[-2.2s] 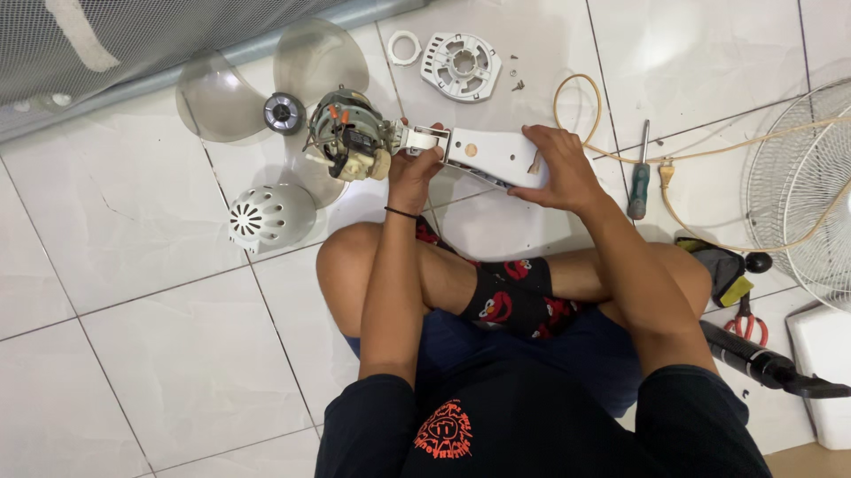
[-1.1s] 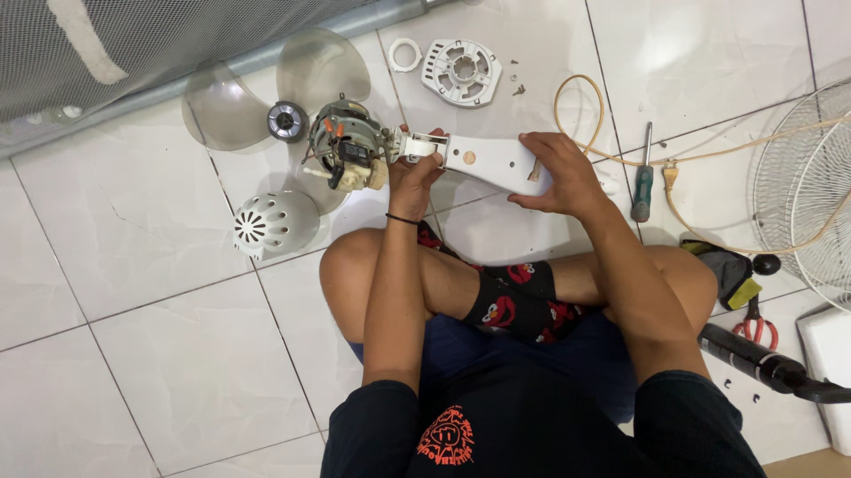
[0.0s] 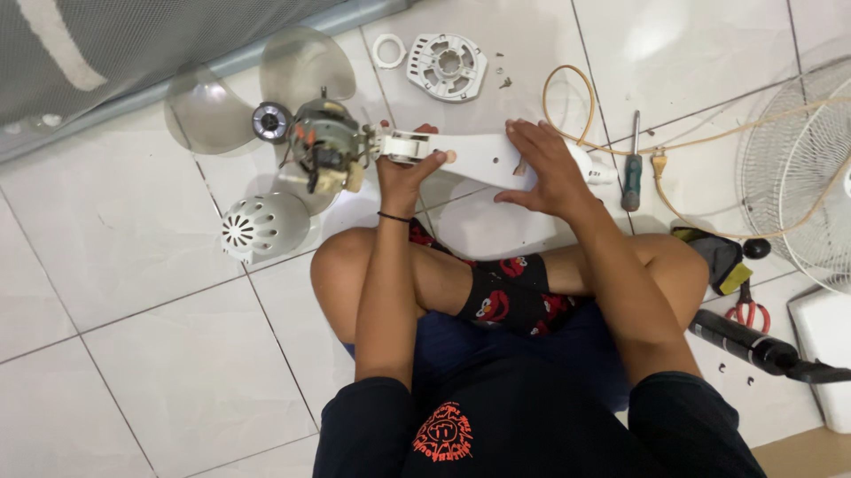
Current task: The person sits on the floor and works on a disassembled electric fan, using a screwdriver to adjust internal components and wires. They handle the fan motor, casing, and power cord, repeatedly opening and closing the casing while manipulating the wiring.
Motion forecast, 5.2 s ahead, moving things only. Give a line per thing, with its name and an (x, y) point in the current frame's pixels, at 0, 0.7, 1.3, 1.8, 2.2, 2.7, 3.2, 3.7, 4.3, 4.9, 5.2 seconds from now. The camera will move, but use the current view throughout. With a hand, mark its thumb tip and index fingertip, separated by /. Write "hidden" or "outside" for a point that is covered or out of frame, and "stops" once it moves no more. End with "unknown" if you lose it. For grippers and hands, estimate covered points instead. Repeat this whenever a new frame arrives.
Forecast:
white fan body with exposed motor: (445, 154) (477, 161) (460, 162) (435, 168) (426, 165) (425, 159) (433, 158) stops
green-handled screwdriver: (633, 162) (633, 162) (633, 162) (633, 162) (633, 162) (633, 162) (645, 160) (646, 160) (589, 108) (549, 73) (564, 71)
left hand: (438, 155)/(393, 119) (419, 164)/(392, 122) (444, 171)/(393, 115) (451, 180)/(417, 130) (443, 162)/(403, 126) (462, 163)/(432, 134) (456, 161)/(419, 135) (466, 168)/(430, 136) (470, 173)/(433, 138) stops
right hand: (506, 194)/(522, 134) (636, 184)/(649, 155) (600, 206)/(594, 157) (563, 205)/(566, 167) (553, 204)/(558, 178) (554, 198)/(555, 178) (645, 158)/(659, 156) (646, 174)/(656, 175) (604, 125)/(617, 105) (556, 86)/(566, 68) (573, 87)/(585, 68)

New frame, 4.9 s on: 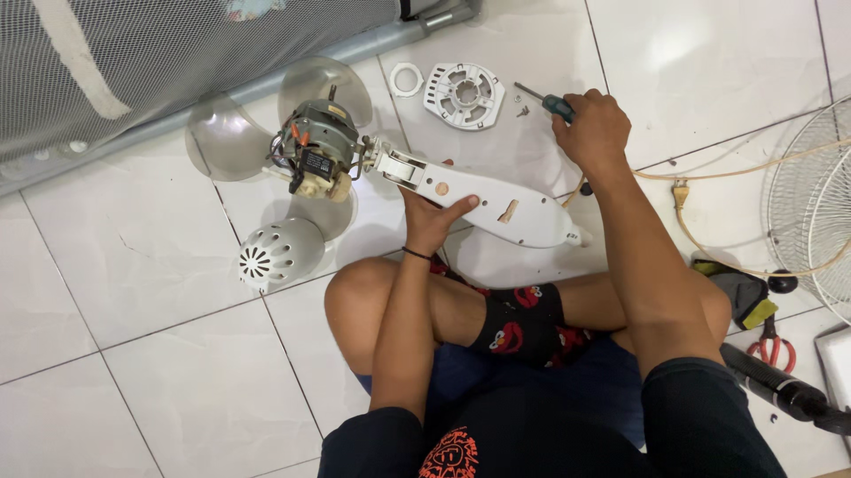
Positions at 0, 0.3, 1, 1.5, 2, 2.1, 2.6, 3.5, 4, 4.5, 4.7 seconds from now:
white fan body with exposed motor: (431, 182) (432, 181) (444, 175) (445, 175) (444, 176) (447, 176) (450, 175) stops
green-handled screwdriver: (553, 104) (567, 103) (507, 202) (514, 202) (512, 209) (512, 210) (503, 206) (499, 212) (485, 212) (479, 210) (476, 201)
left hand: (473, 198)/(427, 166) (474, 198)/(428, 164) (486, 205)/(438, 160) (489, 204)/(442, 163) (488, 206)/(440, 161) (489, 206)/(442, 161) (491, 205)/(442, 160) stops
right hand: (558, 118)/(568, 101) (573, 121)/(585, 103) (526, 220)/(525, 198) (530, 220)/(531, 199) (530, 228)/(532, 201) (528, 228)/(533, 202) (540, 222)/(517, 201) (528, 227)/(518, 205) (512, 229)/(503, 206) (504, 221)/(504, 209) (496, 211)/(505, 204)

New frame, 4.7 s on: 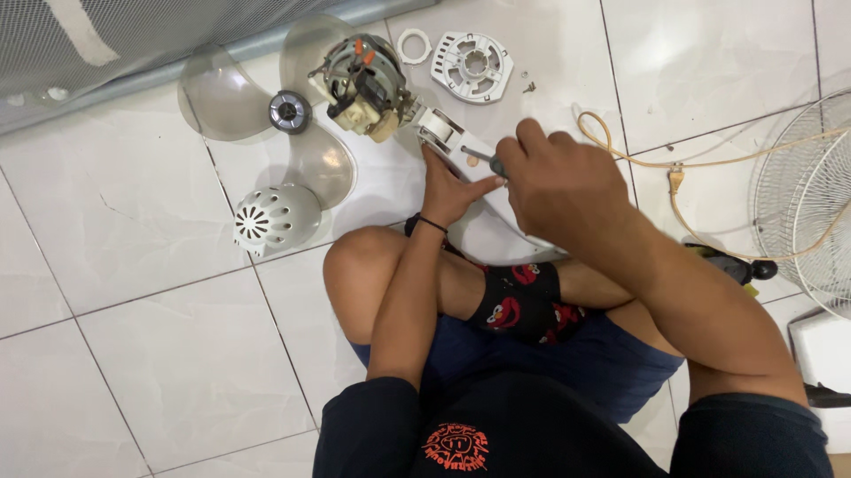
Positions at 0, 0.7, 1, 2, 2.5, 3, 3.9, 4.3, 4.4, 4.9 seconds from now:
green-handled screwdriver: (497, 163) (487, 163) (485, 163) (483, 158) (479, 154) (484, 155) (492, 155) (488, 156) (486, 156) (481, 155)
left hand: (499, 179)/(448, 133) (486, 158)/(434, 125) (484, 160)/(430, 125) (487, 162)/(428, 125) (488, 163)/(432, 126) (486, 164)/(433, 127) (489, 166)/(438, 129) stops

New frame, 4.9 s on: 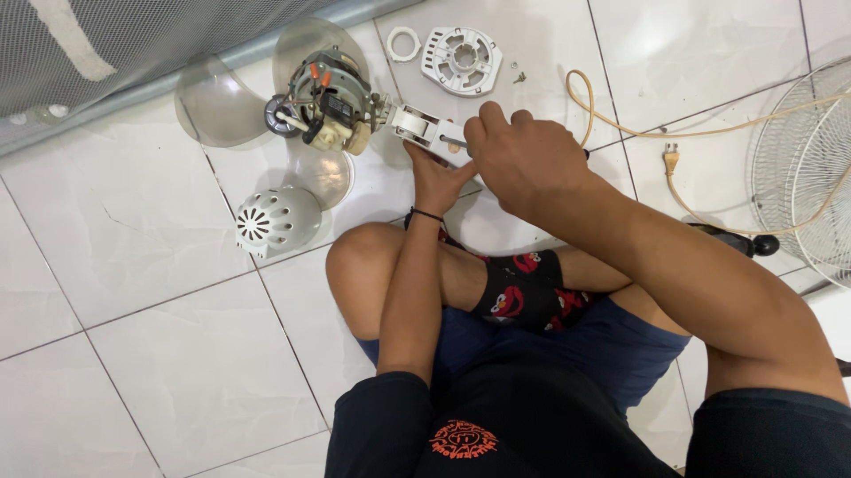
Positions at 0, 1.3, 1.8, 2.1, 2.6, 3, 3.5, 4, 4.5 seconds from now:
white fan body with exposed motor: (441, 138) (439, 131) (440, 128) (442, 117) (429, 112) (433, 114) (460, 74) (484, 52) (530, 30)
green-handled screwdriver: (465, 145) (472, 140) (469, 140) (476, 131) (468, 128) (481, 144) (570, 142) (609, 145) (628, 139)
left hand: (480, 157)/(430, 127) (481, 151)/(428, 122) (482, 150)/(429, 122) (485, 139)/(431, 109) (476, 141)/(419, 109) (477, 142)/(417, 104) (503, 115)/(486, 41) (531, 114)/(526, 52) (543, 102)/(504, 13)
right hand: (504, 170)/(500, 148) (500, 155)/(500, 146) (504, 154)/(504, 147) (500, 145)/(496, 130) (481, 146)/(492, 126) (518, 155)/(505, 143) (584, 165)/(601, 146) (617, 168)/(643, 151) (631, 165)/(655, 138)

